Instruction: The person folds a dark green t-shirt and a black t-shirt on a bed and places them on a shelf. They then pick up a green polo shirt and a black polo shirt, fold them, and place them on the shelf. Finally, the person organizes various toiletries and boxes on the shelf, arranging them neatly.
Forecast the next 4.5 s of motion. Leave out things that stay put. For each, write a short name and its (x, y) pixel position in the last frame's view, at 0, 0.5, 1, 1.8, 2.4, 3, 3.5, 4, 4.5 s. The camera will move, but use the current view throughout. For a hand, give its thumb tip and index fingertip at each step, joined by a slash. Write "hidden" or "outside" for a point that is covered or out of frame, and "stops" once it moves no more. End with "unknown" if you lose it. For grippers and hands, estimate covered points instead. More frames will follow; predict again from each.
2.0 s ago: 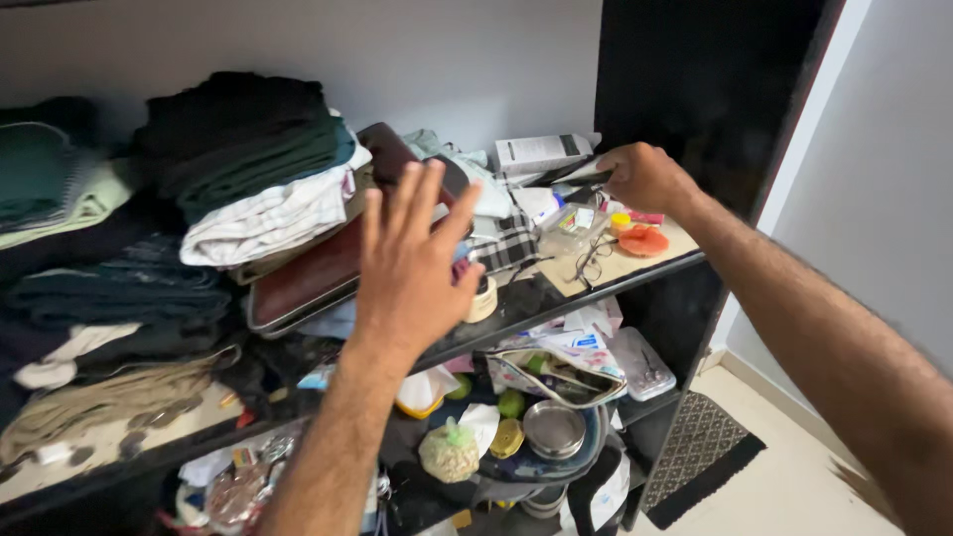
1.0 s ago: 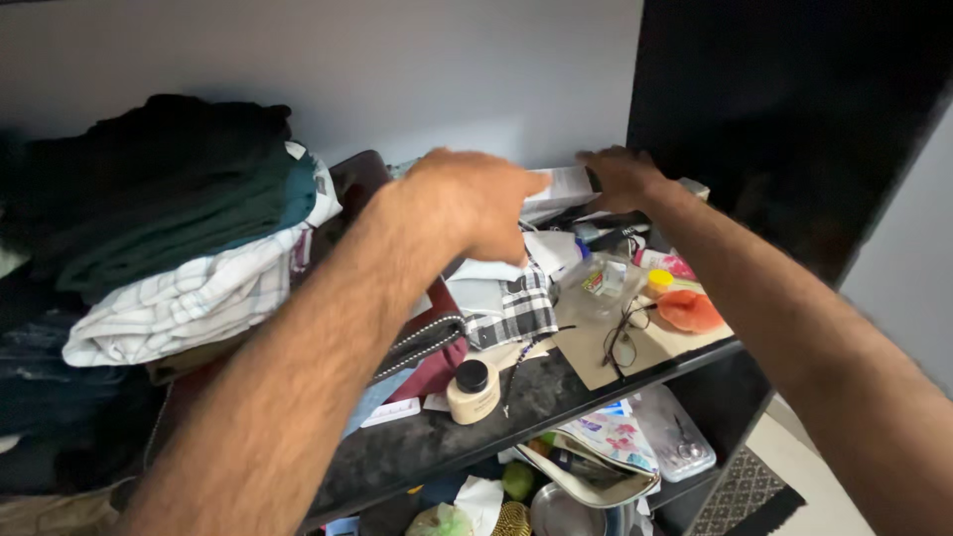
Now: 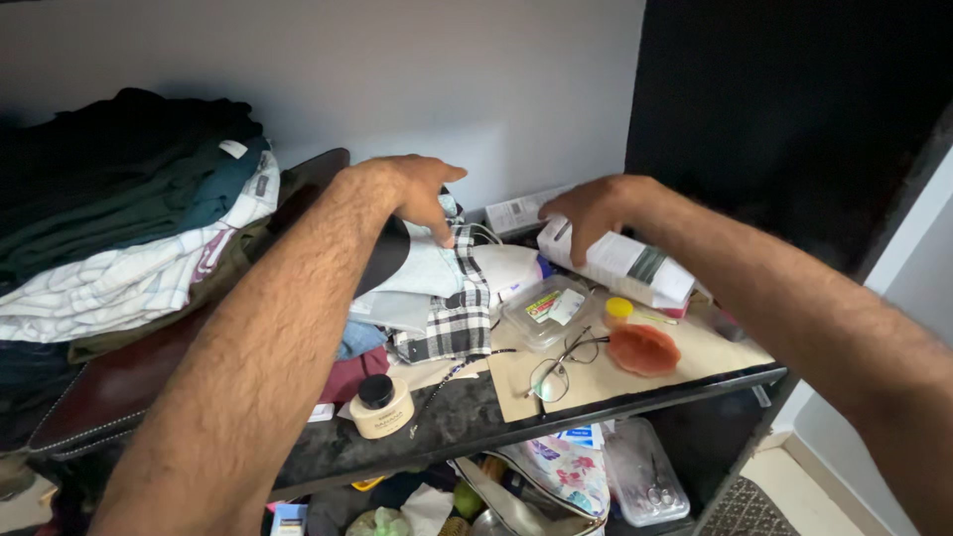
large white open carton: (618, 264) (560, 173) (476, 120) (495, 128) (501, 131) (553, 150) outside outside outside
slim white box with black label: (521, 211) (521, 211) (521, 211) (535, 224) (557, 186) (540, 230) (569, 224) stops
left hand: (443, 248)/(458, 171) (523, 177)/(546, 44) (425, 183)/(405, 132) (457, 202)/(435, 149) (466, 206)/(437, 148) (469, 222)/(471, 143) (802, 393)/(768, 262) outside outside
right hand: (580, 268)/(545, 213) (520, 114)/(501, 56) (573, 198)/(553, 182) (567, 247)/(546, 219) (580, 206)/(568, 176) (592, 225)/(579, 165) outside outside outside

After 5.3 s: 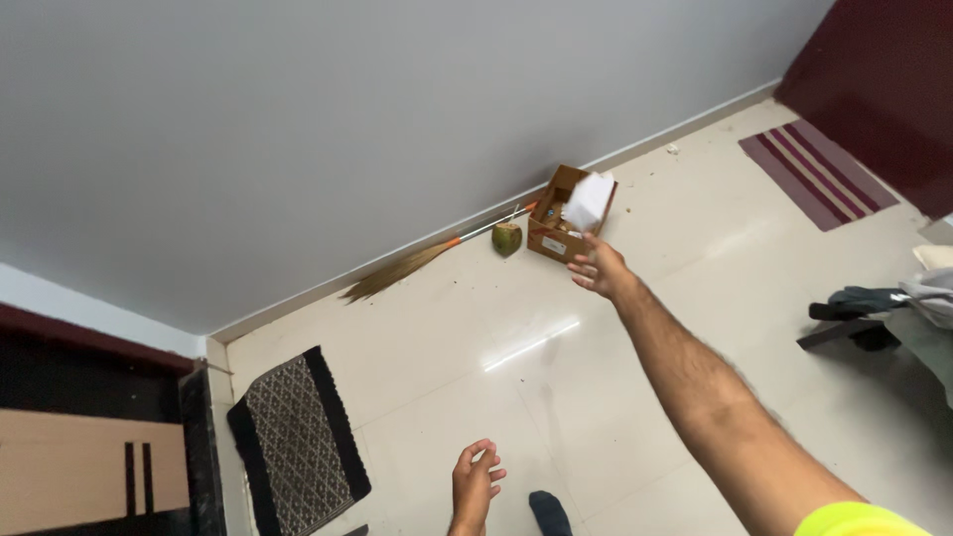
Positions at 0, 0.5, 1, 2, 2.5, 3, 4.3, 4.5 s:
large white open carton: (588, 201) (565, 228) (565, 228) hidden hidden hidden hidden hidden
left hand: (492, 448)/(490, 445) (447, 440)/(433, 427) (165, 521)/(1, 522) unknown
right hand: (589, 241)/(584, 248) (515, 376)/(512, 377) (212, 402)/(203, 388) unknown

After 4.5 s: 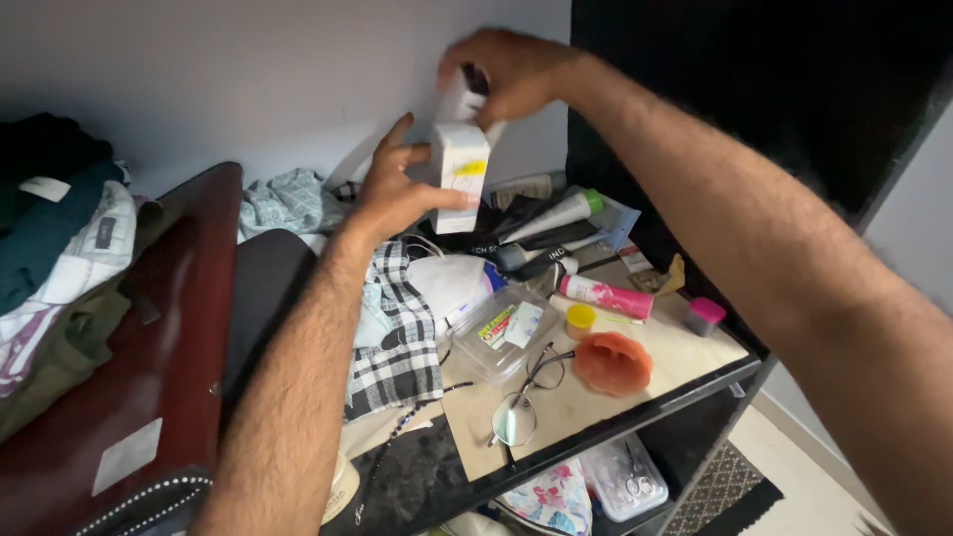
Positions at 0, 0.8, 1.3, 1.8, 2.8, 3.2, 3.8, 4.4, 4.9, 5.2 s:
slim white box with black label: (465, 104) (332, 88) (331, 97) (325, 97) (325, 101) (326, 97) (330, 103) (335, 105) (345, 104) (411, 111)
small box with yellow sticker: (460, 176) (398, 126) (398, 137) (394, 135) (401, 139) (401, 136) (402, 142) (408, 145) (421, 145) (453, 172)
black pouch: (484, 223) (484, 223) (468, 197) (494, 193) stops
white tube with green cap: (557, 216) (557, 216) (557, 216) (557, 216) (468, 176) (496, 202) (506, 202) stops
left hand: (464, 202)/(447, 156) (416, 128)/(400, 113) (417, 139)/(403, 125) (413, 139)/(400, 124) (421, 144)/(404, 124) (421, 141)/(403, 122) (421, 146)/(406, 128) (428, 151)/(410, 132) (438, 153)/(422, 134) (465, 185)/(456, 161)
right hand: (480, 144)/(446, 79) (511, 245)/(486, 210) (499, 168)/(487, 158) (557, 210)/(536, 172) (501, 180)/(487, 148) (507, 210)/(501, 185) (559, 162)/(540, 162) (567, 214)/(562, 198) (553, 209)/(555, 203) (574, 160)/(559, 147)

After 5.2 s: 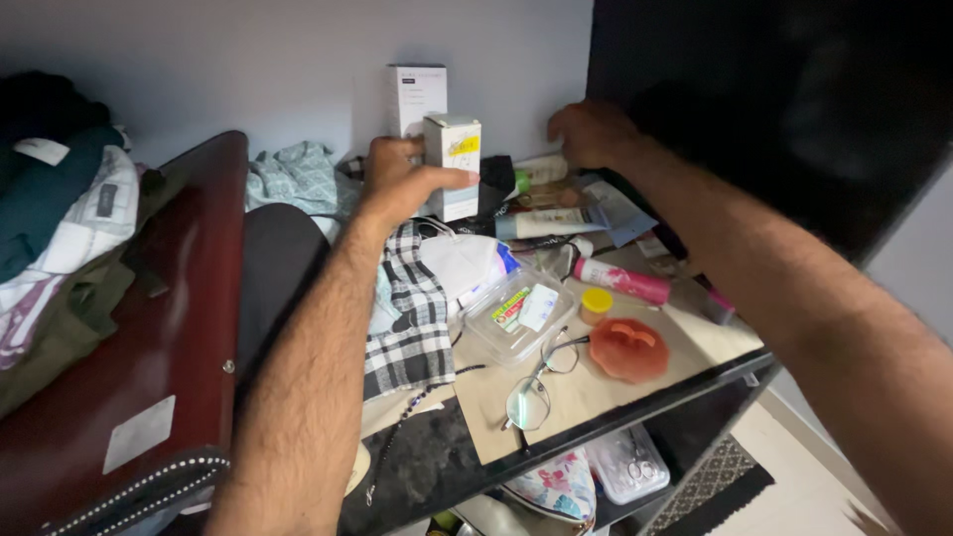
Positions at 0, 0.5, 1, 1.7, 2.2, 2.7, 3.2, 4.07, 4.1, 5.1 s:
pale blue and cream tube: (618, 211) (618, 211) (618, 211) (618, 211) (618, 211) (618, 211) (618, 211) (632, 156) (631, 153) (626, 160)
left hand: (465, 181)/(455, 156) (467, 182)/(457, 158) (472, 184)/(461, 159) (473, 176)/(464, 152) (474, 172)/(466, 151) (475, 170)/(465, 149) (472, 170)/(462, 148) (471, 163)/(461, 139) (471, 163)/(462, 137) (478, 163)/(471, 140)
right hand: (568, 157)/(553, 144) (557, 193)/(552, 174) (573, 195)/(568, 188) (592, 213)/(599, 196) (551, 202)/(550, 163) (556, 187)/(554, 178) (577, 187)/(561, 170) (635, 113)/(628, 85) (635, 106)/(625, 76) (598, 140)/(588, 123)

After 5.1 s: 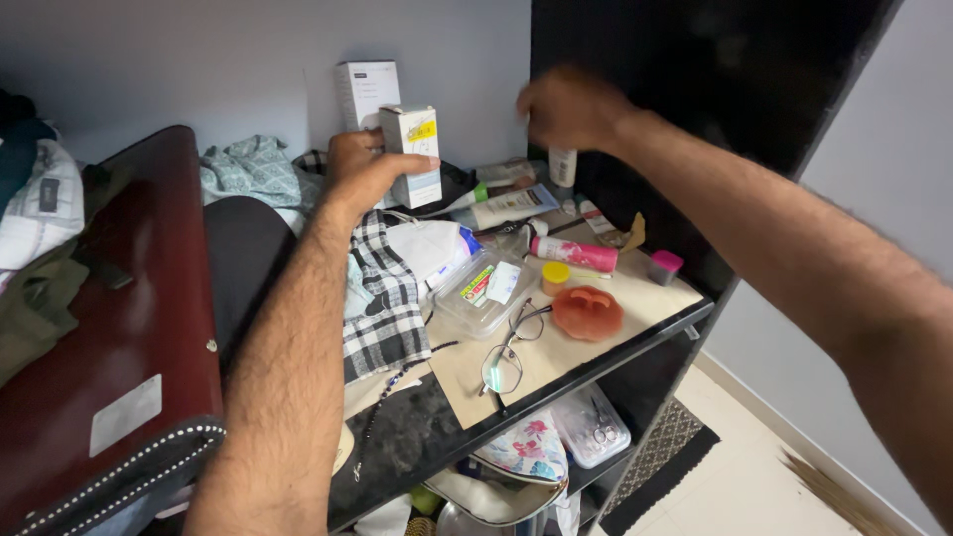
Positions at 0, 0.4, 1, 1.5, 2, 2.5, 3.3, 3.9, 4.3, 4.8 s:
pale blue and cream tube: (509, 207) (497, 200) (577, 165) (590, 170) (586, 174) stops
right hand: (536, 137)/(525, 122) (541, 193)/(527, 185) (565, 130)/(544, 124) (574, 136)/(559, 133) (584, 159)/(557, 132) (573, 171)/(560, 143) (550, 205)/(547, 204) (547, 209)/(541, 202) (534, 150)/(542, 161) (542, 192)/(535, 171)

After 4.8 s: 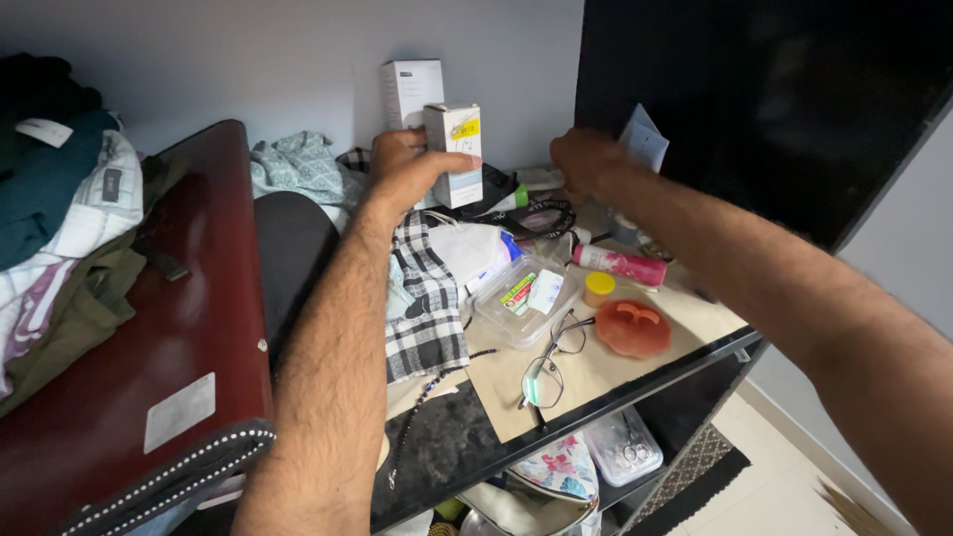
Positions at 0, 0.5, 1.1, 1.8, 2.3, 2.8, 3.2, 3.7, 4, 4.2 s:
pale blue and cream tube: (603, 141) (603, 141) (603, 141) (603, 141) (663, 204) (651, 201) (646, 205) (641, 209) (629, 114) (605, 122)
small terracotta pot: (575, 194) (574, 195) (567, 194) (555, 191) stops
right hand: (580, 196)/(574, 174) (575, 206)/(574, 186) (570, 190)/(559, 183) (662, 124)/(675, 113) (662, 233)/(688, 210) (674, 192)/(668, 167) (659, 217)/(665, 194) (666, 211)/(673, 205) (647, 125)/(663, 108) (617, 78)/(632, 81)

